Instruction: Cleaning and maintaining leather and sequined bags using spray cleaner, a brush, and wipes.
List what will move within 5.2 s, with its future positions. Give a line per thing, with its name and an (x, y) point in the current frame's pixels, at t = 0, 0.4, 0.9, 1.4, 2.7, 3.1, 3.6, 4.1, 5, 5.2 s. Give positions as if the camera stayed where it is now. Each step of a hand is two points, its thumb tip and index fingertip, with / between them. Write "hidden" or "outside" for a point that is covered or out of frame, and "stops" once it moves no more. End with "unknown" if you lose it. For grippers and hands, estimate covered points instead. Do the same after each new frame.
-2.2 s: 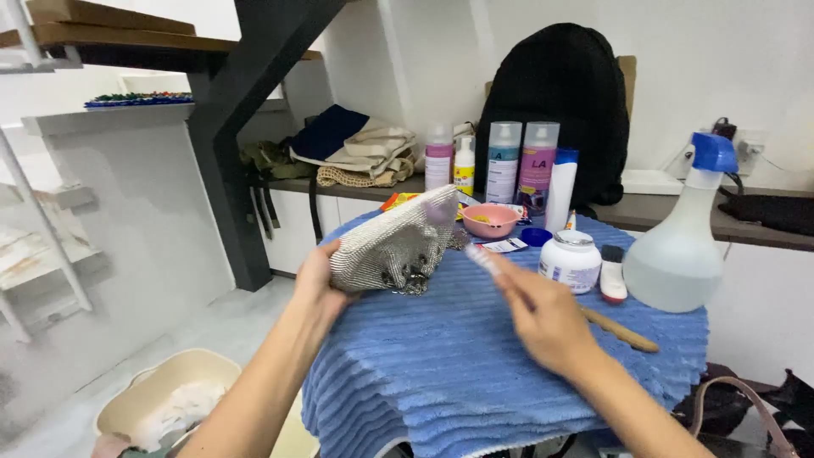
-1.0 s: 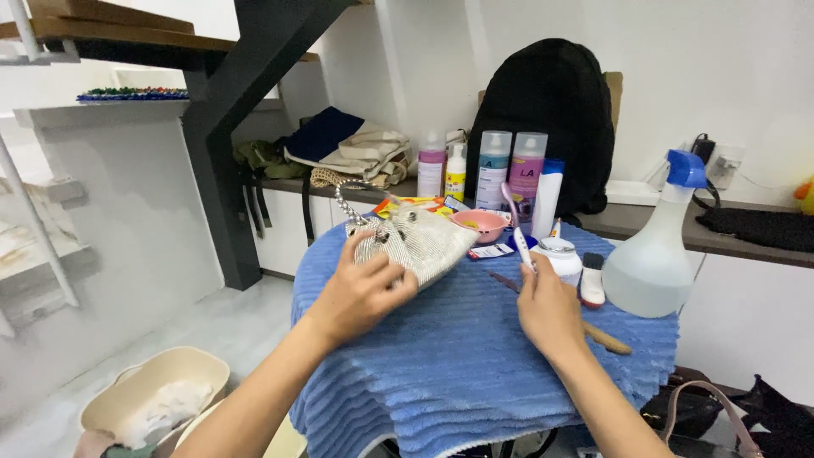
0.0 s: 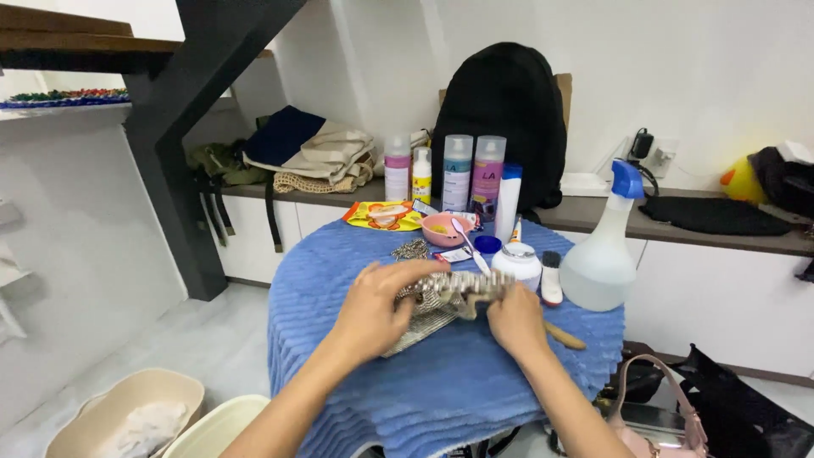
silver sequined handbag with ring handle: (435, 309) (436, 298) (424, 298) (417, 302) (408, 299) (411, 299) (412, 298) (408, 306) stops
pink and white toothbrush: (477, 256) (479, 265) (490, 291) (491, 291) (504, 306) (504, 306) (504, 306) hidden hidden hidden
left hand: (401, 303)/(445, 268) (375, 326)/(415, 323) (402, 299)/(414, 298) (399, 284)/(410, 262) (370, 246)/(371, 263) (372, 248)/(376, 265) (373, 250)/(378, 265) (387, 274)/(393, 261) (411, 250)/(420, 239) (407, 254)/(413, 246)
right hand: (507, 304)/(506, 306) (505, 299)/(497, 275) (517, 325)/(515, 288) (515, 331)/(511, 286) (484, 265)/(509, 261) (492, 221)/(488, 218) (476, 209)/(467, 212) (389, 244)/(393, 262) (407, 259)/(408, 269) (399, 271)/(413, 290)

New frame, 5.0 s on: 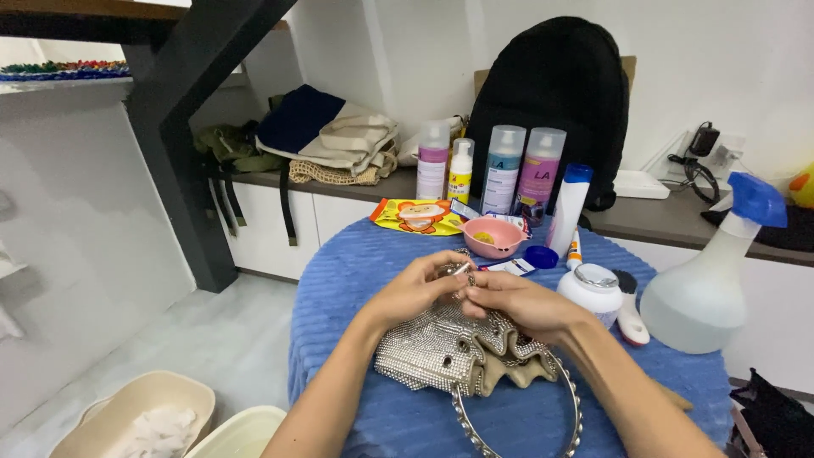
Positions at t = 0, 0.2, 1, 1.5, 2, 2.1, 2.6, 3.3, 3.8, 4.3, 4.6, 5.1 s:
pink and white toothbrush: hidden hidden hidden hidden hidden hidden (576, 343) (508, 273) (489, 268) (479, 250) (490, 270) (495, 285)
left hand: (469, 276)/(477, 261) (465, 281)/(470, 269) (460, 278)/(466, 269) (458, 276)/(464, 271) (456, 275)/(466, 292) (447, 269)/(464, 269) (450, 258)/(437, 292) (443, 253)/(448, 291) (442, 251)/(441, 294) (435, 247)/(434, 289) (430, 243)/(438, 290) (431, 241)/(438, 287)
right hand: (465, 289)/(467, 302) (458, 306)/(477, 331) (460, 300)/(464, 312) (454, 301)/(450, 303) (455, 285)/(464, 309) (478, 297)/(475, 292) (595, 365)/(586, 335) (522, 251)/(548, 279) (488, 243)/(525, 262) (493, 228)/(522, 262) (503, 242)/(521, 270) (492, 268)/(506, 284)

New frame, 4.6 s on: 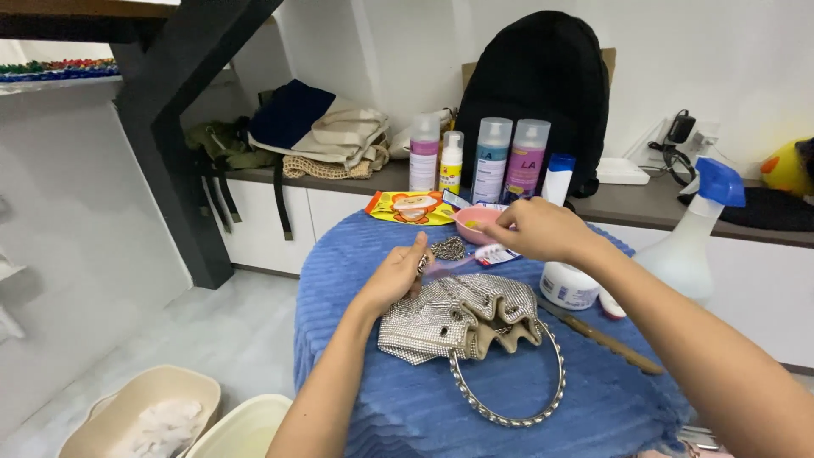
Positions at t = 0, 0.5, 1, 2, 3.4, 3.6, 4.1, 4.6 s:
silver sequined handbag with ring handle: (460, 316) (462, 316) (460, 316) (452, 323) (455, 322) (462, 318) (489, 317) (490, 315)
pink and white toothbrush: (481, 254) (486, 267) (544, 263) hidden hidden hidden (595, 351) (595, 351)
left hand: (424, 231)/(433, 275) (425, 230)/(432, 272) (424, 231)/(432, 268) (426, 232)/(435, 269) (448, 261)/(447, 282) (452, 274)/(453, 279) (472, 407)/(486, 373) (469, 284)/(458, 309)
right hand: (492, 228)/(509, 254) (483, 252)/(495, 267) (571, 275)/(575, 270) (471, 292)/(470, 303) (458, 270)/(457, 275) (491, 278)/(493, 266) (581, 298)/(561, 269) (541, 276)/(530, 268)

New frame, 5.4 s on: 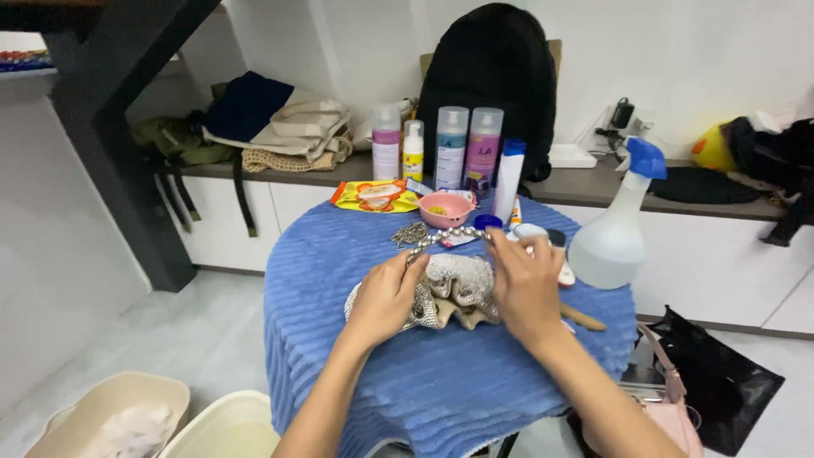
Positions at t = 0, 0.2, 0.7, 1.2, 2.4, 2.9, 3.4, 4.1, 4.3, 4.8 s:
silver sequined handbag with ring handle: (448, 290) (431, 306) (447, 296) (448, 295) (435, 316) (422, 317) (450, 300) (439, 307) stops
pink and white toothbrush: (541, 312) (541, 312) (541, 312) (541, 312) (541, 312) (541, 312) (523, 299) (470, 299) (457, 322) (476, 296)
left hand: (421, 257)/(419, 283) (422, 270)/(421, 289) (427, 266)/(421, 293) (423, 272)/(420, 296) (424, 288)/(420, 302) (419, 291)/(424, 285) (417, 289)/(420, 295) (418, 314)/(423, 301) (418, 323)/(423, 303) (419, 325)/(415, 304)
right hand: (492, 250)/(487, 228) (442, 244)/(427, 249) (490, 267)/(494, 253) (494, 261)/(489, 257) (415, 291)/(427, 284) (424, 305)/(405, 275) (534, 312)/(527, 301) (538, 325)/(498, 293) (529, 353)/(490, 315) (538, 336)/(513, 302)

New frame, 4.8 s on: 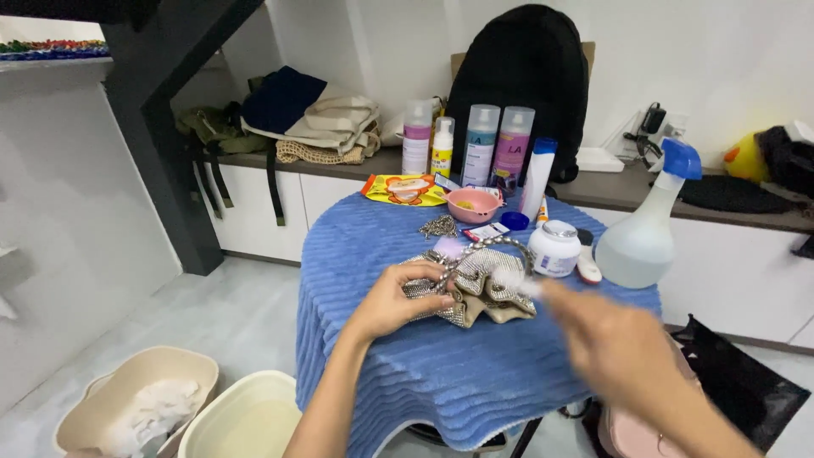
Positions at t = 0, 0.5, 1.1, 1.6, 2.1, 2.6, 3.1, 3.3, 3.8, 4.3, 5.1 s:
pink and white toothbrush: (509, 279) (541, 274) (582, 293) (562, 324) (558, 291) (548, 266) (540, 278) (550, 230) (589, 287) (577, 282) (571, 285)
left hand: (453, 303)/(449, 285) (455, 301)/(457, 290) (452, 297)/(452, 289) (453, 296)/(449, 291) (454, 302)/(451, 296) (455, 303)/(452, 298) (452, 313)/(444, 278) (454, 309)/(452, 253) (456, 302)/(457, 292) (449, 302)/(443, 294) (447, 294)/(442, 295)
right hand: (566, 320)/(543, 288) (570, 309)/(572, 290) (610, 328)/(593, 309) (595, 360)/(590, 343) (635, 320)/(596, 287) (564, 264)/(527, 255) (566, 276)/(522, 271) (610, 241)/(561, 221) (635, 307)/(618, 294) (602, 297)/(596, 287) (559, 249)/(568, 223)

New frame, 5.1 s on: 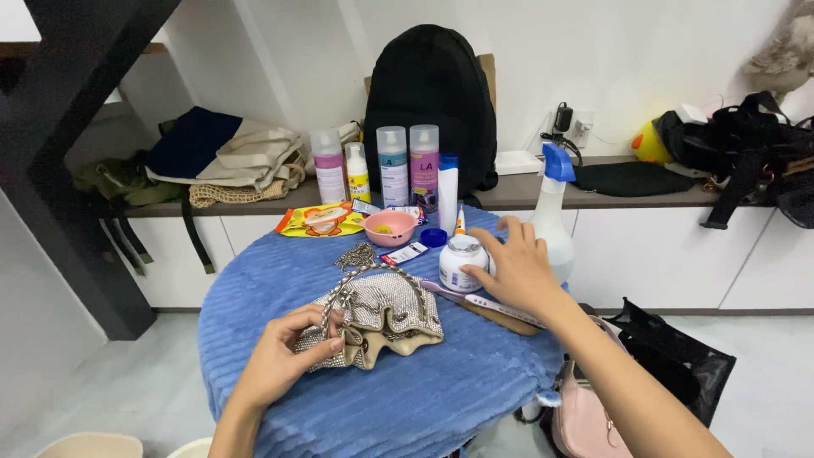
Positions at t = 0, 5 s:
silver sequined handbag with ring handle: (376, 319) (700, 307)
flat black pouch: (632, 178) (630, 161)
left hand: (342, 341)/(338, 342) (613, 132)/(605, 145)

